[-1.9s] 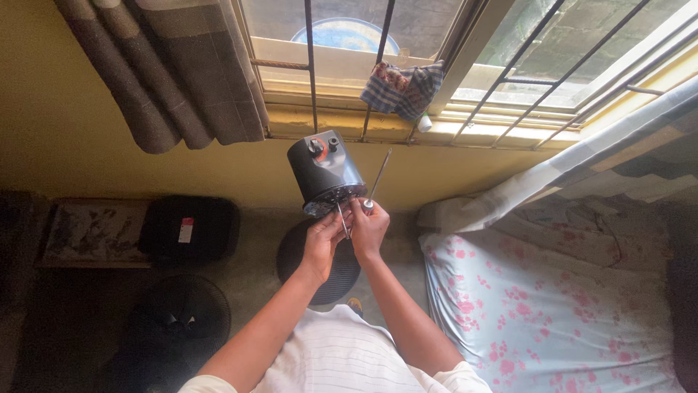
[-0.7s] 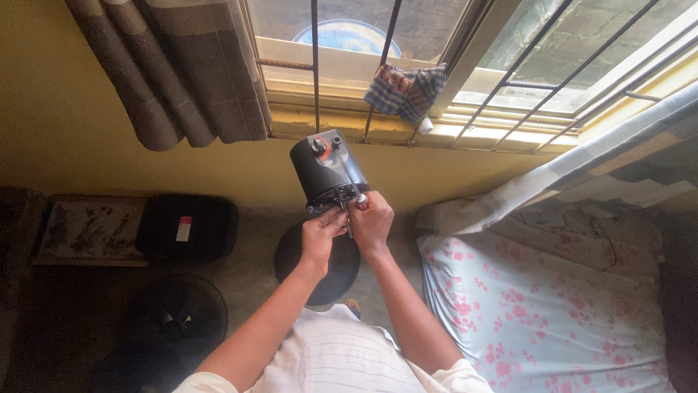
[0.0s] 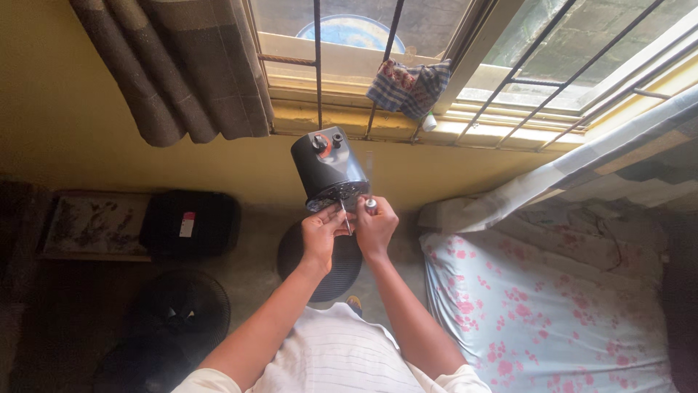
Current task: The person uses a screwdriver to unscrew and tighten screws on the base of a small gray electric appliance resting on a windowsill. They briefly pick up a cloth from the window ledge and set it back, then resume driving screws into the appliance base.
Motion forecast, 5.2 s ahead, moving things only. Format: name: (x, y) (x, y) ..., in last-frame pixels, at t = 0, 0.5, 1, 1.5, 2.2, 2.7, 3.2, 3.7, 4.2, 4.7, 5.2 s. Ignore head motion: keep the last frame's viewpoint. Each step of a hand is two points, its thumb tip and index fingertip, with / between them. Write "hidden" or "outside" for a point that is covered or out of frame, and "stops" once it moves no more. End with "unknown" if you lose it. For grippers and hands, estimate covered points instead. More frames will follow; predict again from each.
screwdriver with red and white flag-pattern handle: (370, 203) (371, 197) (365, 196) (355, 200) (341, 242) (318, 229) (337, 228) stops
left hand: (343, 212)/(348, 204) (343, 213)/(347, 208) (346, 215)/(348, 208) (345, 213)/(346, 206) (341, 236)/(359, 240) (332, 219)/(336, 233) (358, 223)/(359, 227) (358, 224)/(358, 229) (356, 223)/(356, 225) stops
right hand: (361, 197)/(363, 197) (356, 197)/(355, 198) (359, 196)/(363, 206) (355, 202)/(361, 203) (332, 262)/(339, 268) (368, 204)/(359, 207) (365, 192)/(361, 195) (362, 191)/(366, 195) (367, 196)/(359, 200) (363, 191)/(362, 193) (361, 194)/(363, 196)

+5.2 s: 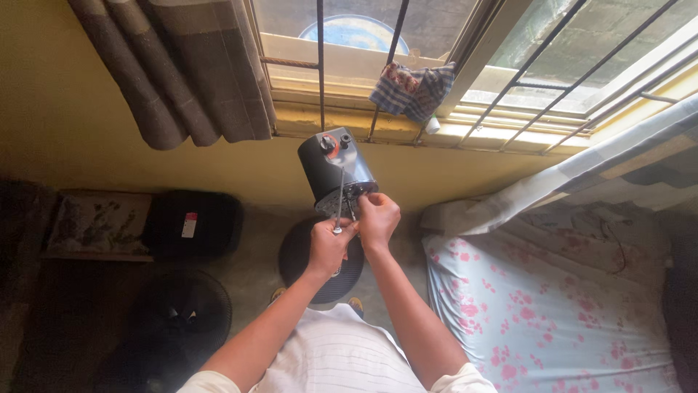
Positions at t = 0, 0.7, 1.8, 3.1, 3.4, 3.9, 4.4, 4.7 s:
screwdriver with red and white flag-pattern handle: (337, 227) (336, 225) (337, 227) (336, 227) (337, 227) (323, 226) (326, 228) (314, 222)
left hand: (357, 224)/(356, 227) (357, 223)/(357, 225) (357, 222)/(357, 226) (357, 224)/(355, 228) (357, 225)/(356, 228) (344, 217)/(345, 224) (349, 221)/(351, 229) (334, 216)/(340, 219)
right hand: (363, 196)/(365, 198) (366, 195)/(360, 197) (362, 194)/(366, 196) (363, 196)/(365, 197) (361, 195)/(364, 195) (366, 215)/(370, 216) (355, 235)/(356, 226) (338, 258)/(333, 230)

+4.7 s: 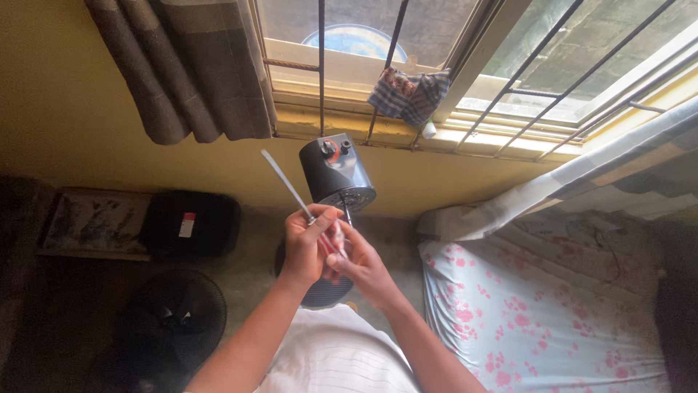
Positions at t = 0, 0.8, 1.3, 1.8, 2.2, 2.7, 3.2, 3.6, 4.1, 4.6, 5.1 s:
screwdriver with red and white flag-pattern handle: (311, 219) (349, 246) (352, 245) (355, 246) (344, 263) (357, 267) (359, 274) (353, 266) (353, 265) (351, 265) (343, 262)
left hand: (330, 214)/(336, 218) (282, 193)/(295, 193) (285, 190)/(301, 192) (298, 188)/(310, 191) (316, 209)/(325, 206) (313, 206)/(314, 201) (323, 205)/(318, 198) (324, 204)/(319, 197) (325, 203)/(319, 198) (325, 204)/(320, 197) (318, 224)/(325, 231)
right hand: (333, 256)/(329, 229) (368, 278)/(363, 254) (371, 276)/(364, 255) (373, 275)/(365, 257) (349, 287)/(342, 272) (359, 292)/(353, 275) (361, 297)/(355, 282) (356, 289)/(350, 276) (356, 286)/(349, 275) (353, 286)/(346, 275) (351, 280)/(349, 282)

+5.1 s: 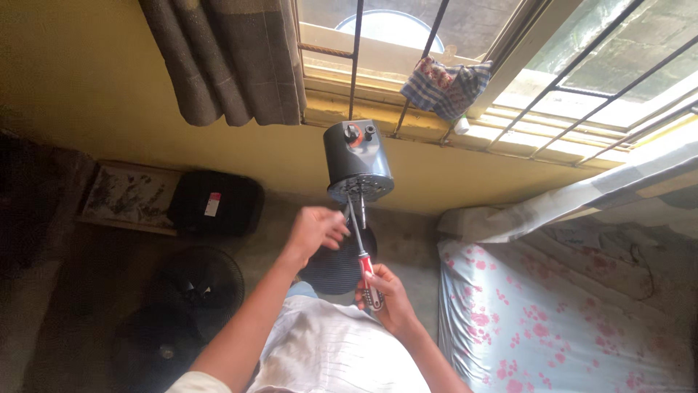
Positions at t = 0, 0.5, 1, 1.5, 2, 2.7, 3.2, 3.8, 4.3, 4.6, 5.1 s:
screwdriver with red and white flag-pattern handle: (362, 253) (352, 255) (351, 252) (347, 251) (347, 253) (349, 249) stops
left hand: (341, 214)/(346, 221) (350, 234)/(356, 242) (344, 237)/(359, 247) (347, 240)/(355, 248) (353, 234)/(352, 241) (353, 224)/(355, 232) (350, 219)/(353, 225) (344, 220)/(352, 225) (350, 221)/(356, 226) stops
right hand: (369, 273)/(367, 274) (352, 269)/(352, 275) (363, 261)/(347, 270) (357, 266)/(340, 273) (356, 268)/(346, 272) (359, 262)/(340, 268) (349, 260)/(340, 269) stops

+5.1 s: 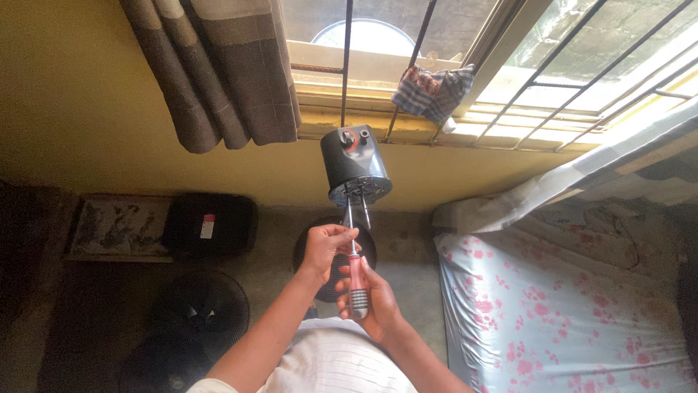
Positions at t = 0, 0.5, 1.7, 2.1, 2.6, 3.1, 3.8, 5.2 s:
screwdriver with red and white flag-pattern handle: (353, 254) (352, 253) (357, 253) (357, 254) (359, 254) (368, 257) (358, 258) (354, 270)
left hand: (354, 230)/(356, 233) (354, 227)/(354, 236) (357, 238)/(361, 241) (359, 237)/(360, 244) (347, 222)/(359, 229) (371, 226)/(377, 224) (358, 251)/(361, 255) (359, 260)/(371, 272)
right hand: (363, 266)/(345, 275) (352, 268)/(347, 276) (366, 265)/(348, 273) (366, 267)/(348, 277) (363, 268)/(362, 271) (370, 278)/(367, 269) (371, 269)/(351, 281) (367, 280)/(353, 293)

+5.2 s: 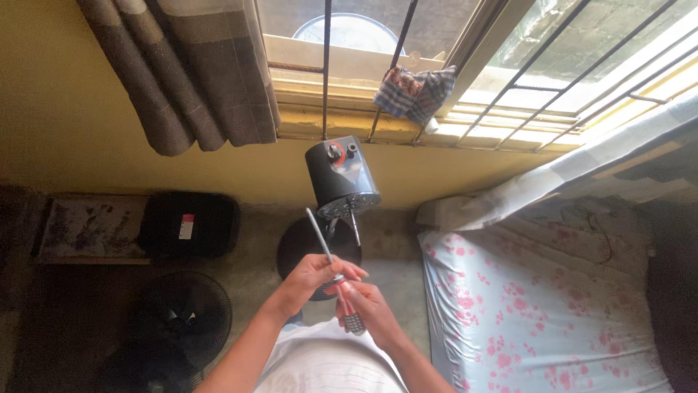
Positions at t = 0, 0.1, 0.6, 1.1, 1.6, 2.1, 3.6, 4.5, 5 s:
screwdriver with red and white flag-pattern handle: (336, 274) (325, 264) (290, 268) (277, 271) (275, 274) (278, 278) (332, 252) (322, 260) (341, 259)
left hand: (340, 264)/(353, 276) (323, 253)/(341, 269) (284, 258)/(302, 266) (267, 260)/(289, 266) (268, 263)/(288, 270) (271, 267)/(290, 274) (350, 236)/(355, 245) (251, 182)/(259, 189) (290, 190)/(302, 199)
right hand: (349, 284)/(335, 296) (355, 269)/(348, 279) (389, 148)/(390, 131) (390, 147)/(392, 130) (386, 126)/(388, 123) (385, 126)/(389, 114) (357, 240)/(358, 238) (334, 300)/(330, 255) (349, 298)/(351, 255)

